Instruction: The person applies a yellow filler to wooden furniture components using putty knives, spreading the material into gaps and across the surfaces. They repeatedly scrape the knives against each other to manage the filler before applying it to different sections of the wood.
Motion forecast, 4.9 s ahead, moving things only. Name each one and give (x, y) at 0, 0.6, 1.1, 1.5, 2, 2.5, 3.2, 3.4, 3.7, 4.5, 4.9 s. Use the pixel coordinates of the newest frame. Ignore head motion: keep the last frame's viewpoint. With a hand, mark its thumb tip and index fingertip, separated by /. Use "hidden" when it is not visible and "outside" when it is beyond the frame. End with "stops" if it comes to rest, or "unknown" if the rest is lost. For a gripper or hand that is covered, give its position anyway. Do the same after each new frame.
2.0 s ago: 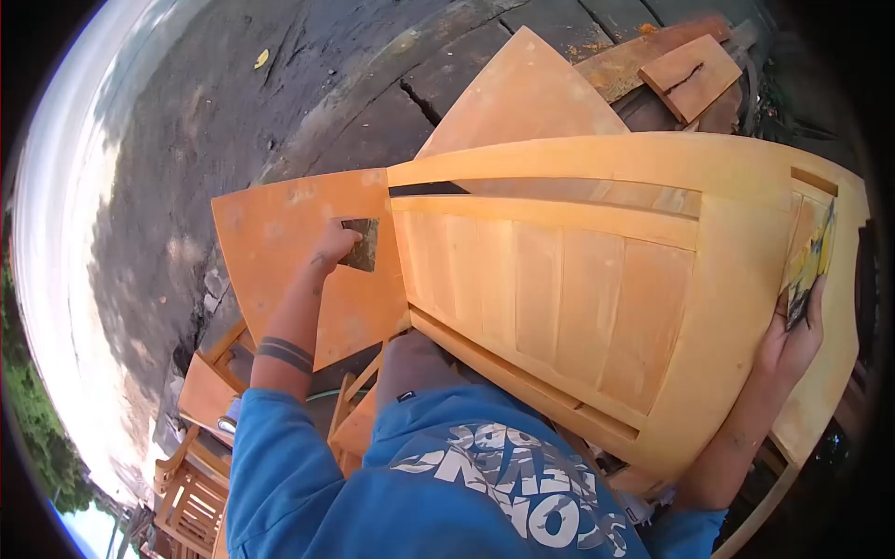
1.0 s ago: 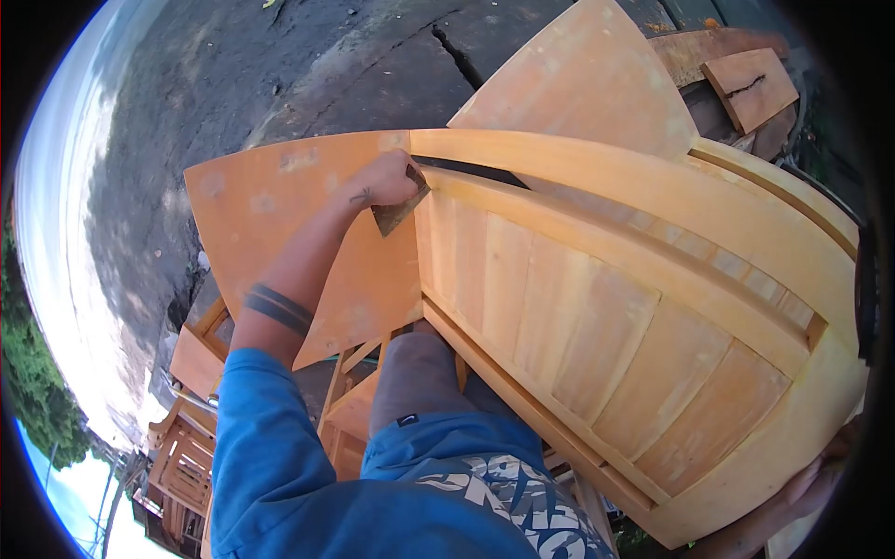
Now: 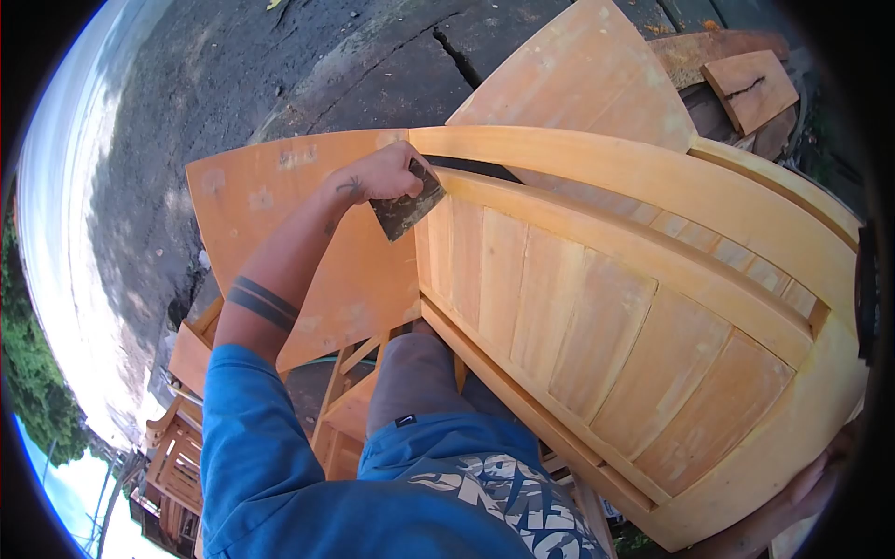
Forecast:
dark metal scraper blade: (407, 201) (411, 201) (418, 205) (427, 210) (434, 214) (438, 213) (456, 216) (465, 221) (478, 226) (470, 219) (491, 231)
left hand: (414, 192)/(433, 184) (414, 189)/(435, 184) (423, 193)/(446, 188) (437, 199)/(462, 193) (442, 201)/(465, 191) (446, 201)/(471, 194) (473, 203)/(492, 197) (482, 207)/(506, 199) (498, 213)/(522, 204) (486, 207)/(511, 194) (513, 219)/(520, 214)

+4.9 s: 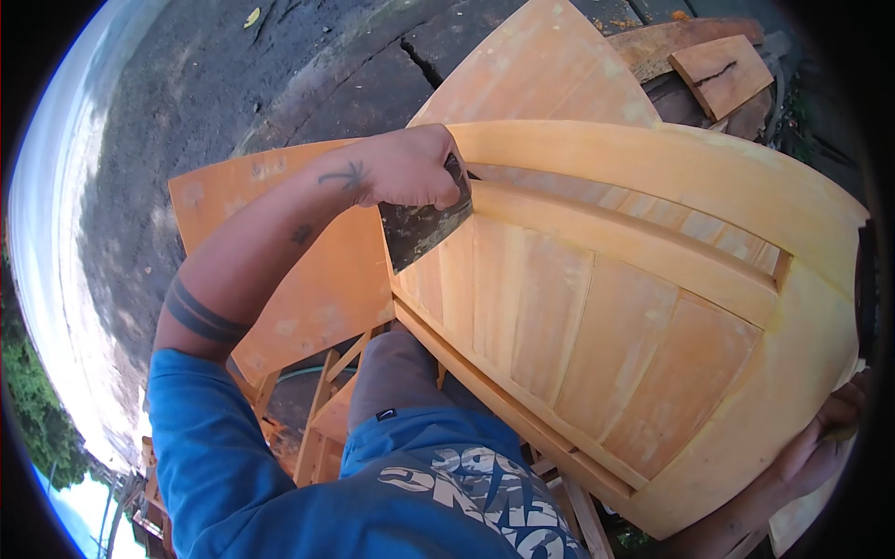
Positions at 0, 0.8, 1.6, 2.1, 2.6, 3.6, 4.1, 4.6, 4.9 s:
dark metal scraper blade: (425, 217) (458, 227) (468, 229) (481, 237) (534, 251) (553, 257) (531, 249) (531, 246) (567, 251)
scraper blade with yellow filler lump: hidden (839, 424) (841, 412) (839, 415) (841, 398) (841, 384) stops
left hand: (442, 203)/(453, 200) (486, 213)/(508, 201) (482, 210)/(487, 205) (511, 223)/(528, 211) (577, 230)/(578, 216) (594, 230)/(588, 217) (560, 222)/(567, 208) (561, 221)/(559, 206) (598, 231)/(599, 212)

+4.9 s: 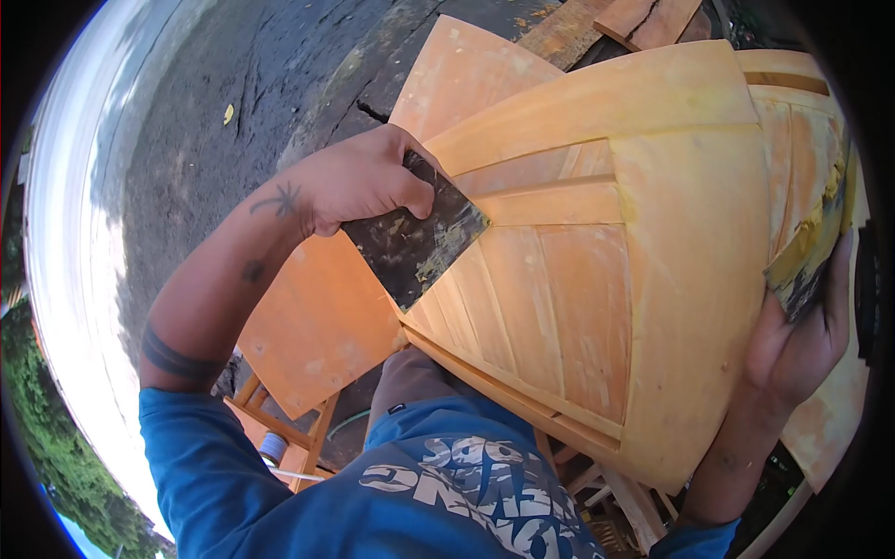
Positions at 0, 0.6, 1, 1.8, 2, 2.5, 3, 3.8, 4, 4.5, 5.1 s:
dark metal scraper blade: (415, 233) (434, 245) (441, 243) (436, 241) (420, 241) (400, 248) (394, 367) (402, 316) (424, 274) (441, 261) (459, 260)
scraper blade with yellow filler lump: (814, 243) (816, 238) (819, 242) (826, 251) (827, 263) (822, 273) (806, 310) (519, 390) (537, 399) (543, 417) (548, 432)
left hand: (420, 211)/(444, 197) (443, 219)/(460, 200) (460, 219)/(476, 200) (443, 213)/(452, 199) (426, 214)/(428, 204) (397, 231)/(411, 217) (382, 368)/(398, 339) (391, 319)/(401, 291) (411, 292)/(425, 261) (422, 279)/(438, 250) (439, 335)/(458, 311)

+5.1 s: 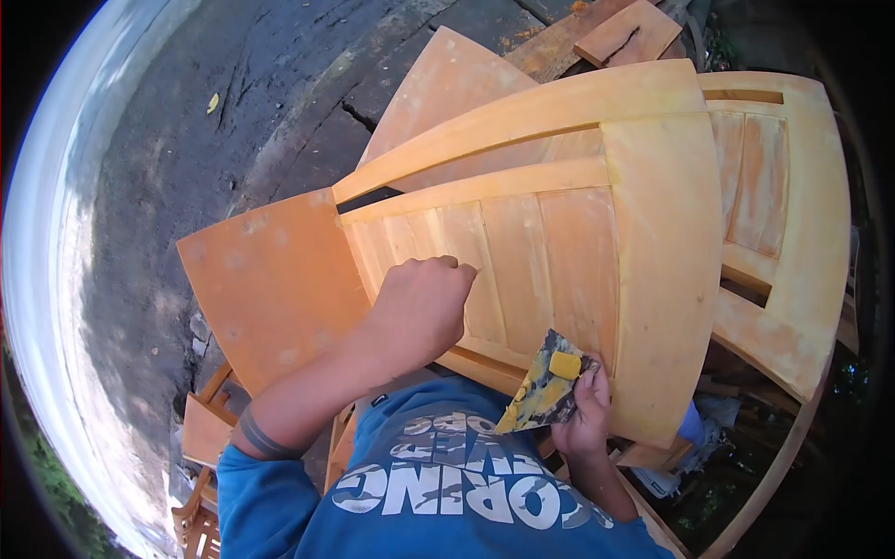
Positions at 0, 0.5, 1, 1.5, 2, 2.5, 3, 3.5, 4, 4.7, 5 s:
dark metal scraper blade: (465, 222) (477, 223) (479, 256) (475, 335) (450, 470) (455, 522) (376, 407) (351, 274) (346, 250) (379, 279) (364, 299)
scraper blade with yellow filler lump: (545, 386) (542, 384) (574, 404) (595, 428) (555, 451) (527, 479) (510, 444) (438, 432) (444, 428) (455, 428) (466, 427)
left hand: (444, 290)/(460, 270) (455, 263)/(472, 237) (464, 298)/(473, 263) (457, 367)/(472, 340) (443, 479)/(459, 469) (441, 525)/(459, 539) (368, 399)/(361, 381) (352, 281)/(350, 275) (340, 250)/(341, 238) (373, 293)/(378, 277) (364, 310)/(366, 296)
right hand: (586, 369)/(575, 352) (584, 371)/(571, 354) (608, 399)/(601, 369) (625, 427)/(620, 395) (583, 452)/(574, 430) (556, 481)/(543, 465) (530, 447)/(523, 423) (457, 419)/(454, 410) (460, 419)/(460, 401) (475, 415)/(471, 409) (486, 414)/(481, 406)

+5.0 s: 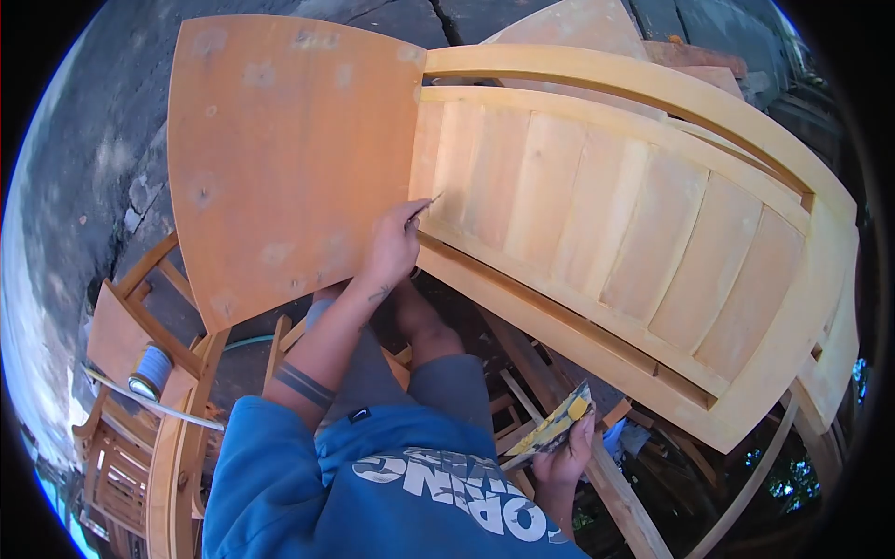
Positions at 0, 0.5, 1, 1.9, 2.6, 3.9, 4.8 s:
dark metal scraper blade: (425, 210) (457, 233) (435, 485) outside outside (182, 555) (139, 543)
scraper blade with yellow filler lump: (554, 426) (574, 440) (629, 470) outside outside (313, 526) (411, 520)
left hand: (418, 226)/(429, 207) (458, 252)/(461, 232) (433, 500)/(437, 457) outside outside outside/(190, 549) (123, 528)/(155, 558)
right hand: (590, 415)/(580, 403) (613, 444)/(608, 419) (661, 472)/(658, 448) outside/(549, 557) outside/(447, 537) outside/(387, 515) outside/(544, 510)

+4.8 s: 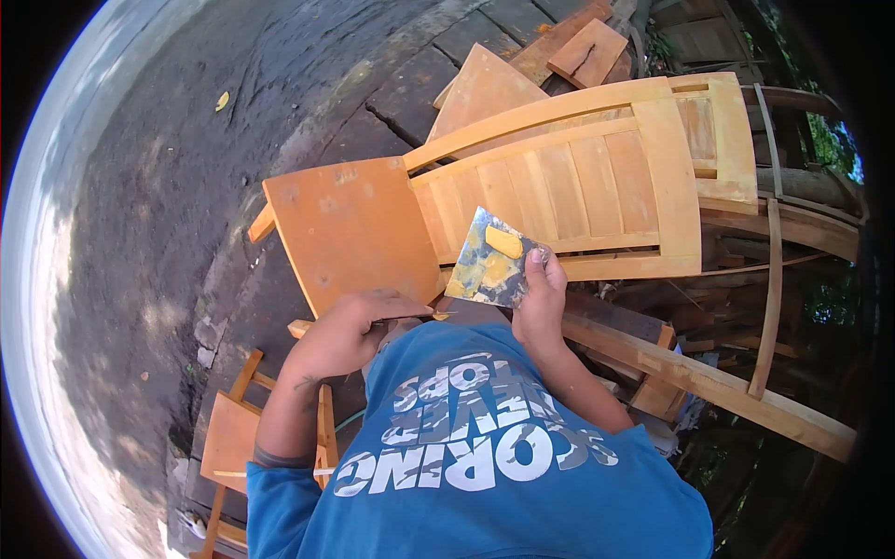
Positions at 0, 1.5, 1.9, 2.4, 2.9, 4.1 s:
dark metal scraper blade: (417, 316) (427, 180) (408, 189) (437, 185) (431, 183) (451, 205)
scraper blade with yellow filler lump: (491, 261) (487, 240) (487, 236) (493, 239) (492, 243) (505, 218)
left hand: (401, 329)/(427, 309) (426, 189)/(423, 177) (410, 192)/(409, 182) (434, 189)/(429, 177) (435, 187)/(433, 178) (455, 215)/(452, 196)
right hand: (536, 249)/(515, 244) (505, 222)/(499, 230) (506, 218)/(499, 226) (513, 222)/(506, 229) (512, 225)/(506, 233) (530, 206)/(516, 206)

